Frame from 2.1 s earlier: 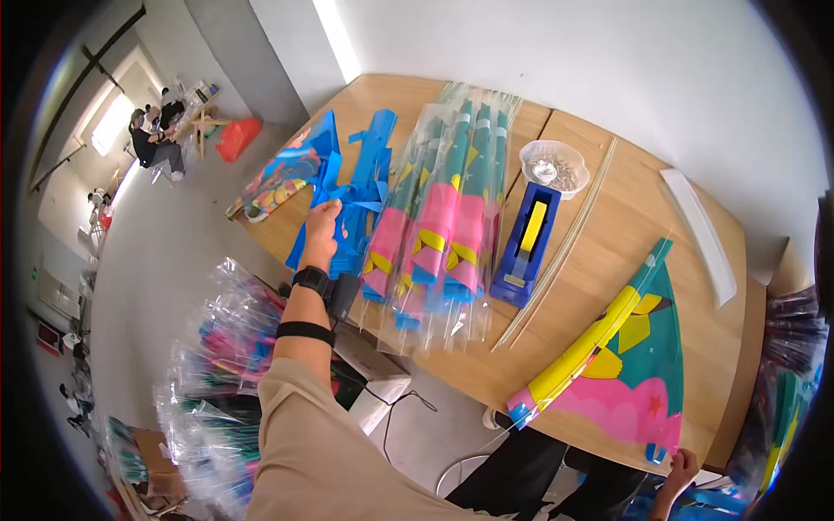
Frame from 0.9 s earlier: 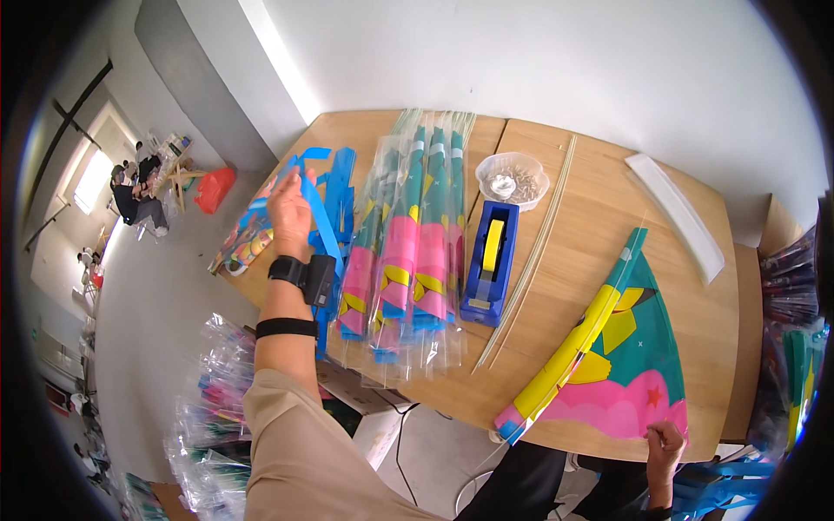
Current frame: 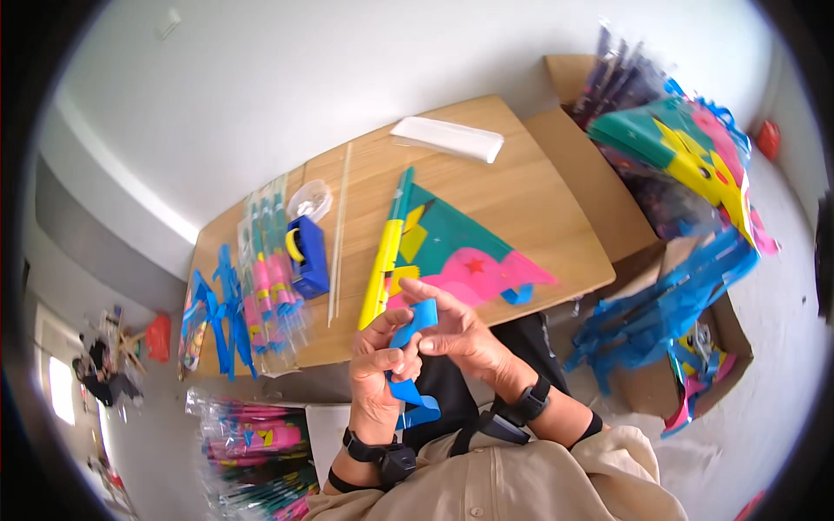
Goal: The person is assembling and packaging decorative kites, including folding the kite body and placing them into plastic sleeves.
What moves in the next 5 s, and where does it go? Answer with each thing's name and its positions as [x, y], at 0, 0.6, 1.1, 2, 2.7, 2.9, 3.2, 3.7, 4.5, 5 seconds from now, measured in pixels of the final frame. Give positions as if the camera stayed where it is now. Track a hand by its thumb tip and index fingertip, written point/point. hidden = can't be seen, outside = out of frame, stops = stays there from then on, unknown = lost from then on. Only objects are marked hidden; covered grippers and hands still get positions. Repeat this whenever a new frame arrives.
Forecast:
blue ribbon tail: [407, 358] [533, 331] [516, 359] [526, 335] [525, 333] [521, 338] [516, 344] [499, 366] stops
left hand: [392, 354]/[405, 311] [514, 348]/[515, 351] [531, 323]/[527, 326] [521, 307]/[538, 286] [522, 311]/[537, 287] [523, 309]/[536, 286] [498, 296]/[507, 271] [285, 273]/[285, 274] [297, 276]/[295, 277] [297, 281]/[295, 284]
right hand: [422, 342]/[405, 287] [565, 311]/[559, 304] [538, 333]/[537, 332] [545, 297]/[547, 305] [547, 311]/[547, 287] [547, 310]/[546, 288] [540, 312]/[546, 288] [548, 314]/[551, 287] stops

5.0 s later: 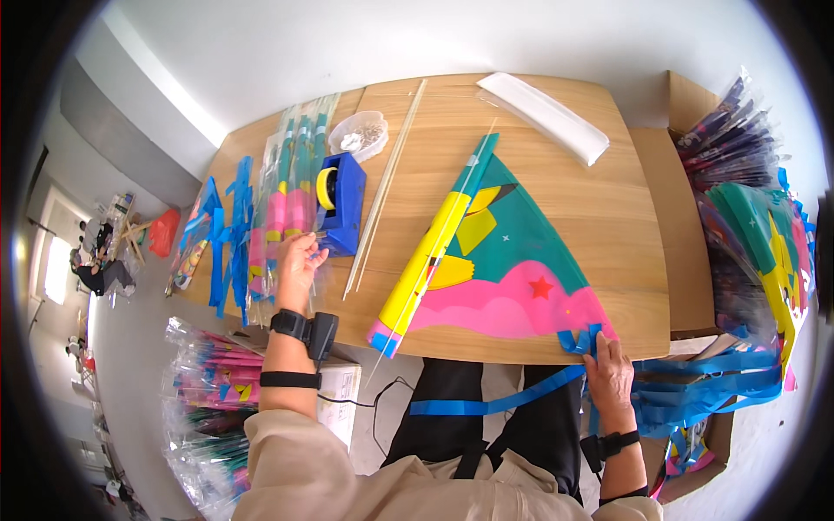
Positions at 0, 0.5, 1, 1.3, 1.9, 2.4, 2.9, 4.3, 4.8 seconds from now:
blue ribbon tail: [515, 399] [517, 399] [514, 400] [519, 399] [545, 384] stops
piece of clear tape: [319, 238] [318, 238] [337, 259] [411, 277] [583, 316] stops
left hand: [312, 234]/[309, 237] [317, 239]/[312, 245] [334, 255]/[328, 264] [462, 260]/[459, 259] [582, 310]/[586, 316] [577, 305]/[580, 309] stops
right hand: [589, 361]/[603, 334] [590, 361]/[602, 334] [584, 360]/[598, 335] [579, 360]/[597, 335] [579, 361]/[592, 333] [577, 359]/[592, 334] [577, 358]/[593, 334] [575, 358]/[592, 336] [570, 357]/[589, 336]

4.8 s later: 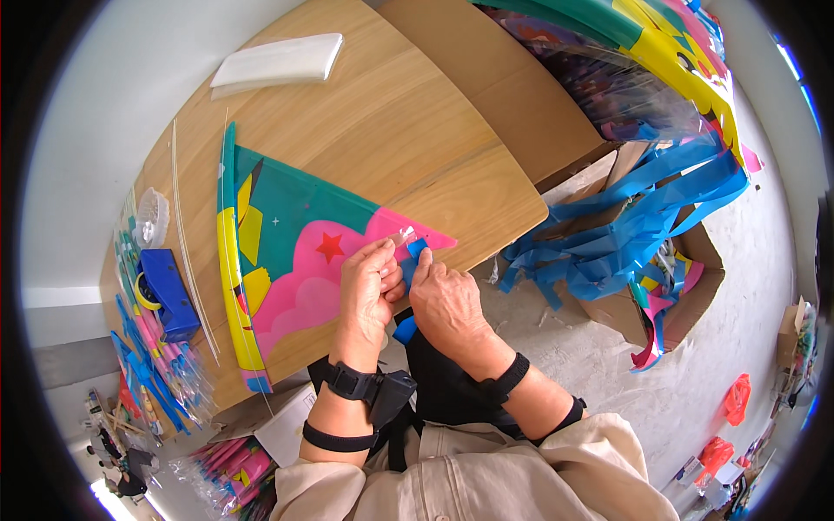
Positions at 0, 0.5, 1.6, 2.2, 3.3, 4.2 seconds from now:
green, pink and yellow kite: [294, 251] [294, 251] [294, 251] [294, 251] [303, 240] [336, 236]
blue ribbon tail: [407, 328] [406, 328] [407, 327] [411, 322] [395, 268] hidden
left hand: [388, 240]/[399, 235] [394, 243]/[407, 241] [388, 241]/[392, 230] [320, 252]/[311, 234] [278, 285]/[276, 280] [319, 310]/[323, 276]
right hand: [424, 287]/[432, 251] [425, 288]/[431, 250] [424, 286]/[432, 251] [440, 285]/[439, 253] [408, 148]/[412, 145] [341, 66]/[334, 67]

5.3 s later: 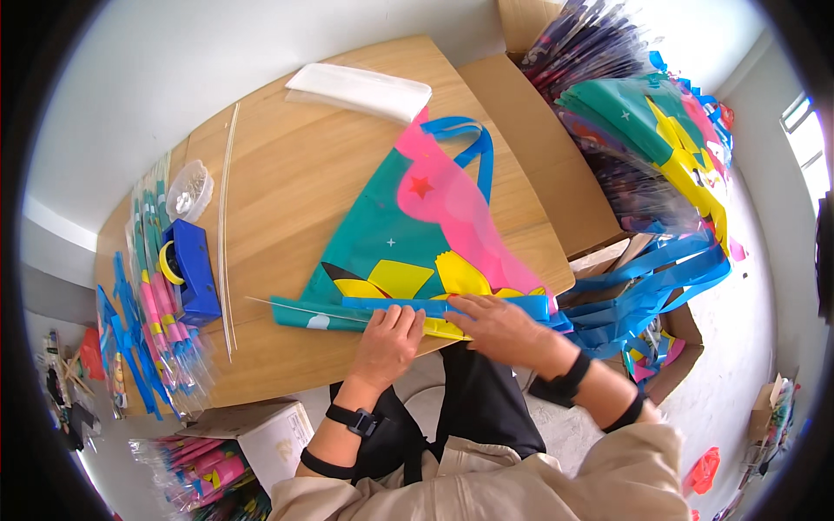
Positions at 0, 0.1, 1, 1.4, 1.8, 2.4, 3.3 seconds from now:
green, pink and yellow kite: [410, 260] [414, 258] [410, 275] [390, 260] [387, 265] [382, 262] [386, 258]
left hand: [414, 332]/[417, 312] [415, 333]/[420, 313] [411, 345]/[417, 331] [370, 323]/[371, 302] [393, 336]/[389, 308] [392, 334]/[388, 312] [384, 315]/[380, 311]
right hand: [471, 340]/[450, 314] [505, 330]/[482, 305] [475, 307]/[461, 305] [596, 219]/[588, 212] [467, 323]/[467, 281] [483, 294]/[482, 265] [498, 269]/[498, 259]

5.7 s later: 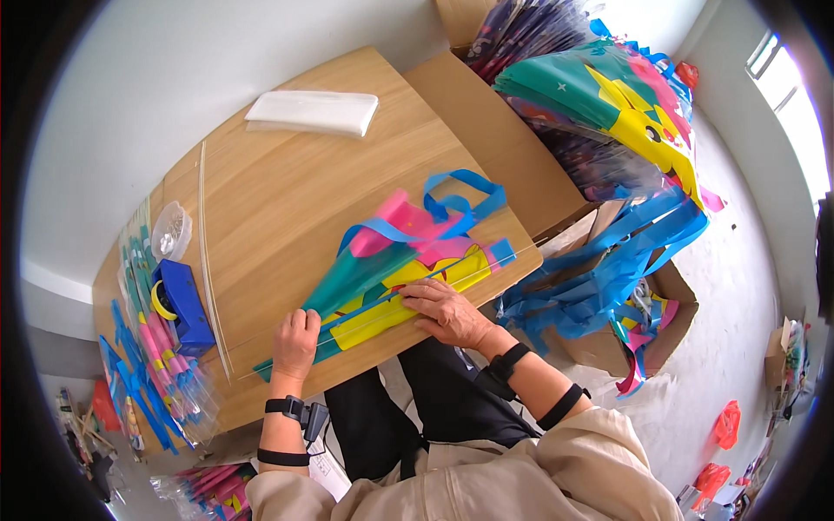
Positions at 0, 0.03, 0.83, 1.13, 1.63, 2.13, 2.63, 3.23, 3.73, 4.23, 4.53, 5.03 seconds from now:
green, pink and yellow kite: [380, 280] [381, 280] [378, 279] [384, 275] [403, 265] [393, 271] [402, 272] [390, 273] [405, 280] [393, 274] stops
blue ribbon tail: [467, 193] [467, 193] [467, 193] [467, 193] [460, 184] [435, 212] [464, 208] [410, 238] [427, 222] [382, 264] [381, 266] [375, 273]
left hand: [309, 323]/[310, 318] [310, 323]/[311, 317] [273, 338]/[277, 331] [303, 294]/[301, 282] [386, 223]/[390, 214] [297, 275]/[294, 264] [466, 228]/[462, 220] [276, 299]/[263, 277] [412, 235]/[416, 208] [360, 295]/[354, 262] [348, 296]/[339, 273] [347, 301]/[338, 291]
right hand: [421, 324]/[405, 302] [420, 323]/[405, 302] [417, 317]/[409, 270] [414, 319]/[407, 272] [412, 321]/[407, 273] [414, 318]/[410, 273] [414, 321]/[409, 276] [413, 318]/[410, 273] [412, 318]/[407, 272] [413, 318]/[409, 273] [423, 307]/[420, 270] [416, 282]/[436, 229]

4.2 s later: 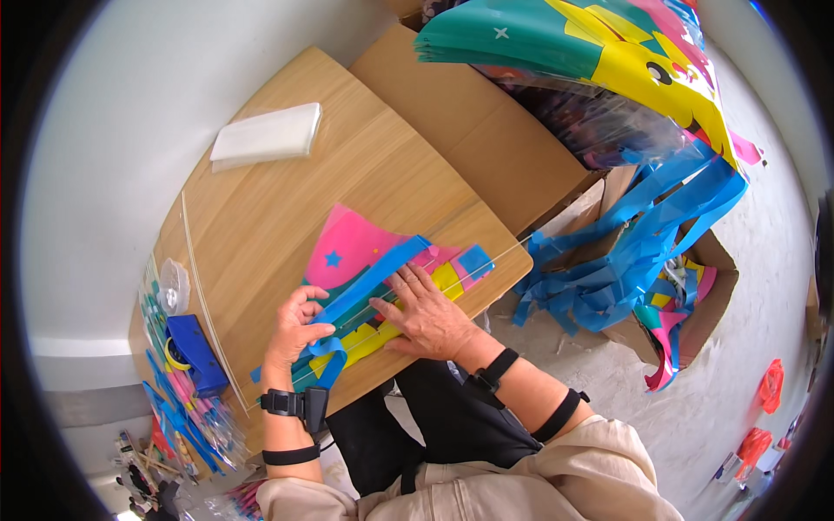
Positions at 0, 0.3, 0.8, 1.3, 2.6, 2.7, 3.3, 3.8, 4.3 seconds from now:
blue ribbon tail: [354, 289] [355, 291] [355, 296] [337, 308] [339, 302] [339, 302] [336, 312] stops
left hand: [333, 329]/[325, 294] [322, 332]/[313, 307] [330, 330]/[318, 323] [290, 345]/[285, 339] [322, 324]/[309, 321] [321, 323]/[307, 319] [297, 340]/[293, 339] [302, 347]/[293, 348] [304, 345]/[295, 345]
right hand: [393, 345]/[379, 299] [399, 334]/[388, 295] [389, 307]/[395, 249] [386, 308]/[389, 253] unknown

